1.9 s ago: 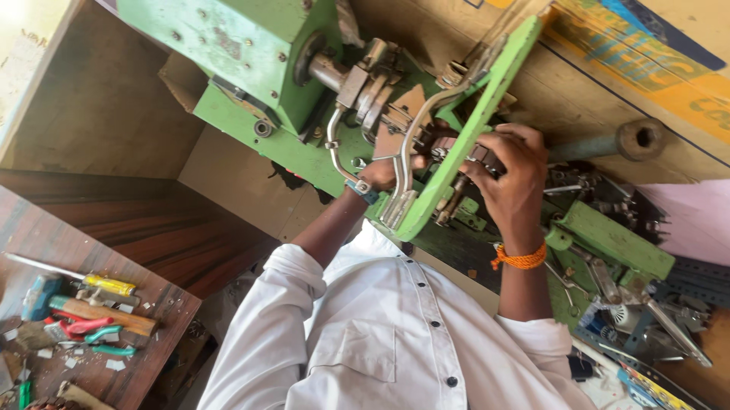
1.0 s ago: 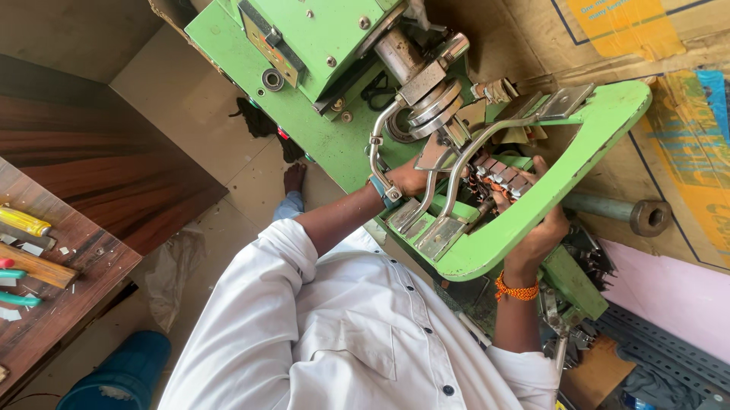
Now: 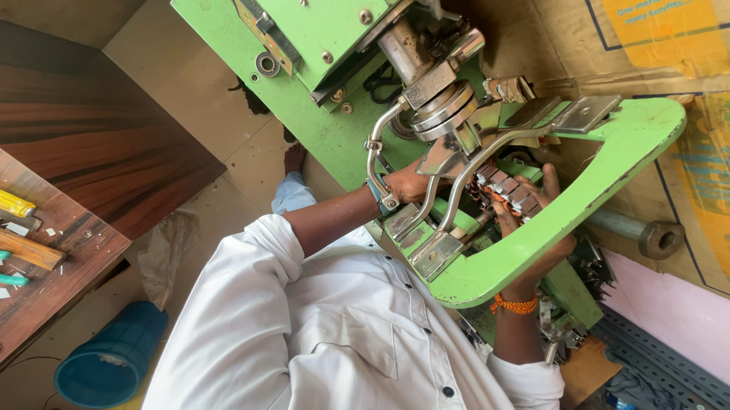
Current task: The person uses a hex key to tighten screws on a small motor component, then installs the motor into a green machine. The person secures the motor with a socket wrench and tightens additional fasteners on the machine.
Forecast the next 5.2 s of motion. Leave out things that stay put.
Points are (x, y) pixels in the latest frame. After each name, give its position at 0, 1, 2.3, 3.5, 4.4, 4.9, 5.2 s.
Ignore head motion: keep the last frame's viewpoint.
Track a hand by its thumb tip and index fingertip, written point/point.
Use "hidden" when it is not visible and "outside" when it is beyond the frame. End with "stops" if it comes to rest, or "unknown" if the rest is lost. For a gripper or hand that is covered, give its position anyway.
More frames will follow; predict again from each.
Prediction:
copper-wound motor stator: (504, 194) (511, 186) (477, 200) (509, 202) (477, 204) (468, 201) (472, 222)
chrome clamp lever: hidden hidden (525, 384) hidden (506, 388) (509, 387) (512, 389)
left hand: (462, 173)/(471, 157) (487, 153)/(484, 151) (455, 161)/(467, 142) (481, 170)/(486, 144) (445, 180)/(458, 151) (427, 180)/(434, 161) (347, 244)/(342, 245)
right hand: (499, 200)/(525, 182) (507, 199)/(532, 174) (541, 382)/(525, 378) (494, 202)/(530, 178) (523, 395)/(488, 383) (523, 396)/(499, 382) (523, 387)/(497, 378)

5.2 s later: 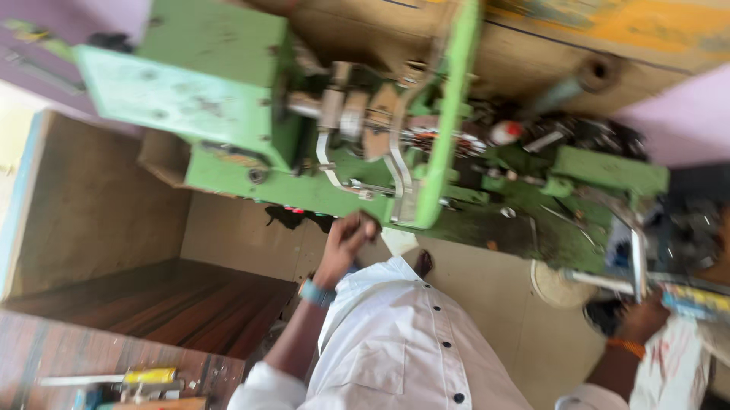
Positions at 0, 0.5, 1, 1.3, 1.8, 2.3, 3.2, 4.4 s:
chrome clamp lever: (639, 268) (649, 274) (636, 271) (646, 274) (643, 272) (619, 265) (622, 269) (618, 276)
left hand: (379, 227)/(378, 232) (513, 177)/(507, 167) (511, 187)/(515, 167) (507, 163)/(511, 162) (499, 178)/(500, 173) (507, 200)/(514, 158) (389, 210)/(391, 192) (399, 232)/(396, 212)
right hand: (669, 270)/(638, 282) (669, 285)/(644, 287) (639, 280)/(611, 287) (649, 282)/(623, 287) (645, 283)/(620, 284) (606, 281)/(585, 276) (656, 225)/(649, 221) (427, 239)/(431, 233)

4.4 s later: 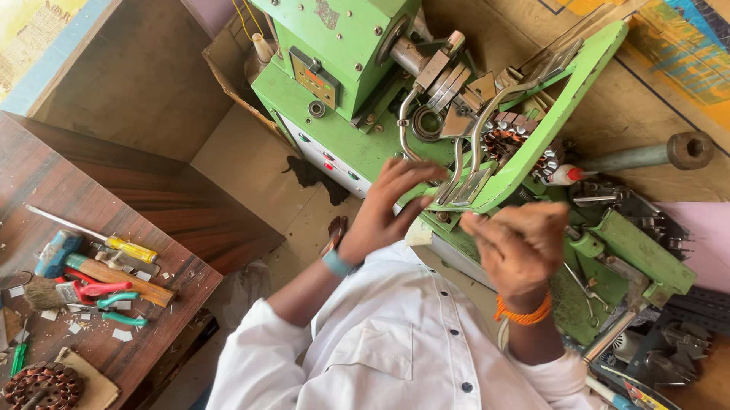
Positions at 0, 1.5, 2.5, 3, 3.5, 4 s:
steel winding head with curved arm: (432, 71) (431, 74) (406, 76) stops
left hand: (433, 204)/(438, 185) (422, 91)/(425, 85) (426, 193)/(432, 188) (416, 185)/(434, 179) (396, 187)/(407, 170) (383, 181)/(392, 170)
right hand: (457, 221)/(468, 214) (546, 146)/(542, 152) (465, 210)/(466, 215) (485, 201)/(483, 206) (527, 251)/(525, 254) (576, 266)/(570, 268)

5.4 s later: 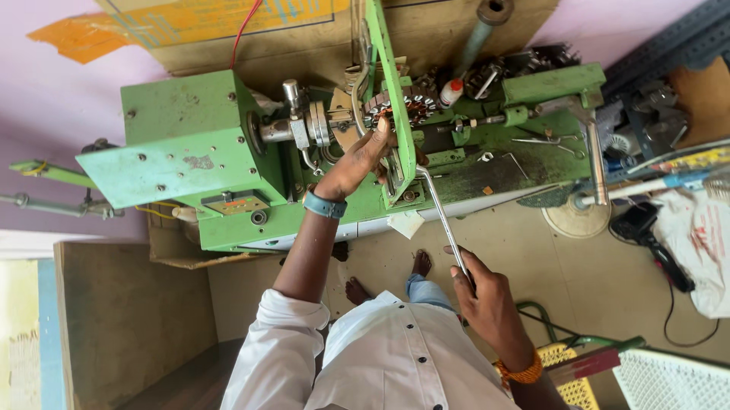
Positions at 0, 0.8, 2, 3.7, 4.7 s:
steel offset ring wrench: (445, 225) (489, 189) (410, 9) outside hidden
green guide frame with steel rails: (394, 91) (395, 76) (390, 84) (408, 69) (423, 53)
left hand: (380, 122)/(404, 137) (399, 147)/(404, 147) (389, 161)/(392, 138) (401, 142)/(415, 145) (384, 148)/(406, 144)
right hand: (452, 270)/(451, 247) (458, 206)/(455, 201) outside outside unknown

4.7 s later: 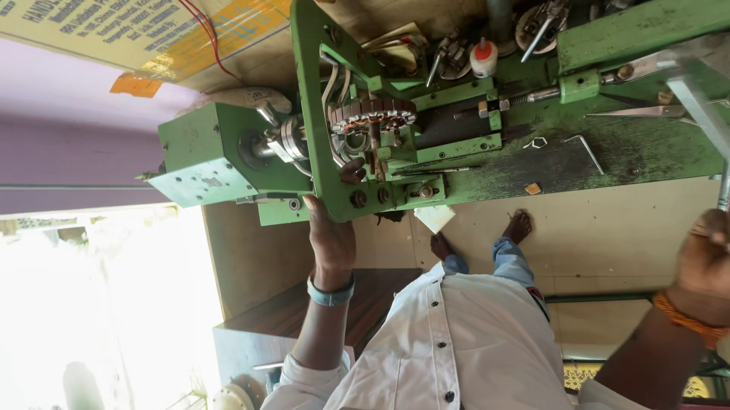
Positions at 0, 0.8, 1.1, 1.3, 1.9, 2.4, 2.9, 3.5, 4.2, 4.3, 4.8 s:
steel offset ring wrench: hidden (471, 189) (422, 202) (414, 210) (409, 205) (405, 200) (402, 219) (516, 233) (412, 206) stops
green guide frame with steel rails: (310, 102) (321, 101) (322, 105) (323, 111) (321, 113) (319, 113) (320, 109) (326, 122) (324, 114) stops
left hand: (304, 198)/(348, 179) (325, 181)/(355, 176) (326, 180)/(356, 177) (325, 183)/(356, 178) (323, 185)/(354, 180) (323, 189)/(354, 181) (325, 189)/(355, 179) (334, 181)/(364, 169) (333, 185)/(366, 170) (334, 184)/(366, 168) (339, 184)/(371, 162)

